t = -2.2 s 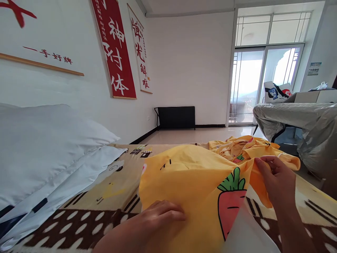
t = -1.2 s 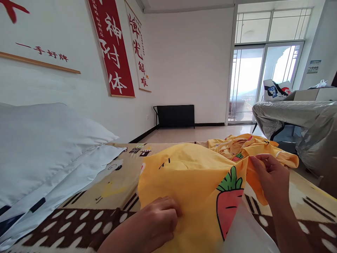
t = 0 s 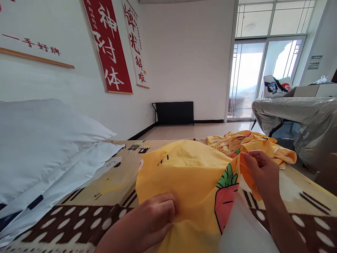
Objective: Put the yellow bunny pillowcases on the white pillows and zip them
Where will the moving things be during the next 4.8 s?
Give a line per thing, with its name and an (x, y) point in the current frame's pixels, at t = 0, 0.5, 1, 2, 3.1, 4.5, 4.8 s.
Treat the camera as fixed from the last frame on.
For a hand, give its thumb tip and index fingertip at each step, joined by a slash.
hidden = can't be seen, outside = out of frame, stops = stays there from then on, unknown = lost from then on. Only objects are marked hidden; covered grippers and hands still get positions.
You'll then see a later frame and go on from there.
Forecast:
left hand: (170, 221)/(165, 227) (169, 222)/(169, 226) (169, 222)/(169, 226) (176, 222)/(173, 224) (179, 221)/(176, 223) (183, 220)/(180, 222) (183, 220)/(180, 223)
right hand: (244, 155)/(247, 158) (240, 155)/(242, 159) (238, 156)/(241, 159) (227, 160)/(228, 162) (227, 160)/(229, 163) (220, 162)/(222, 168) (220, 162)/(222, 168)

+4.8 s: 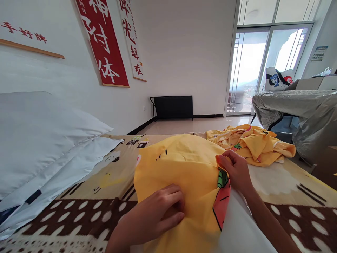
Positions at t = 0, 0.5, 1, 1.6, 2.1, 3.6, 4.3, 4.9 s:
left hand: (181, 215)/(179, 217) (181, 215)/(179, 217) (183, 215)/(181, 217) (183, 214)/(181, 216) (185, 214)/(182, 216) (187, 211)/(182, 215) stops
right hand: (219, 156)/(221, 162) (219, 157)/(221, 162) (218, 157)/(219, 162) (217, 157)/(219, 163) (217, 157)/(219, 163) (215, 159)/(218, 164) stops

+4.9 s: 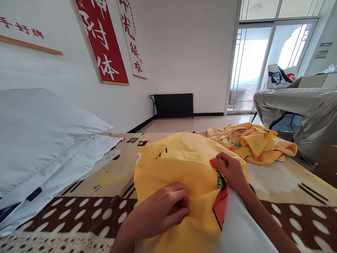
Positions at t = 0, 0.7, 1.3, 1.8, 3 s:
yellow bunny pillowcase with carrot print: (189, 175) (190, 174) (190, 174) (189, 173) (192, 167)
left hand: (186, 210)/(182, 214) (186, 211)/(181, 213) (186, 195)/(186, 177) (184, 187)/(184, 170) (158, 216)/(170, 216)
right hand: (214, 159)/(217, 165) (247, 147)/(247, 151) (229, 179)/(220, 167) (220, 164)/(223, 167) (255, 149)/(251, 146)

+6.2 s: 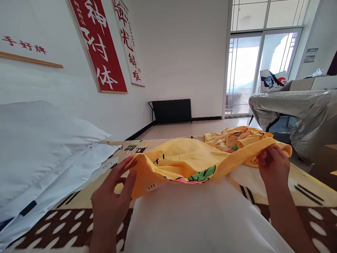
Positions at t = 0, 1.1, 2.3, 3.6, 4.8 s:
yellow bunny pillowcase with carrot print: (190, 162) (193, 164) (192, 168) stops
left hand: (137, 170)/(132, 157) (155, 170)/(152, 160) (168, 176)/(168, 166) (172, 177)/(173, 167) (171, 176)/(172, 169)
right hand: (264, 147)/(267, 149) (254, 146)/(256, 147) (249, 147)/(250, 148) (239, 149)/(240, 150) (242, 149)/(242, 149)

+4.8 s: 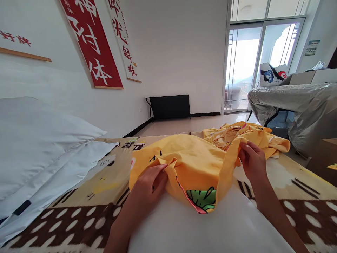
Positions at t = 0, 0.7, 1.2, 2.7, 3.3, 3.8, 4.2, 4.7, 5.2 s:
right hand: (240, 144)/(240, 145) (238, 145)/(240, 147) (234, 145)/(237, 149) (231, 147)/(231, 149) (226, 148)/(229, 152) (225, 149)/(226, 151) (225, 149)/(225, 151) (222, 150)/(222, 150) (221, 150)/(221, 150)

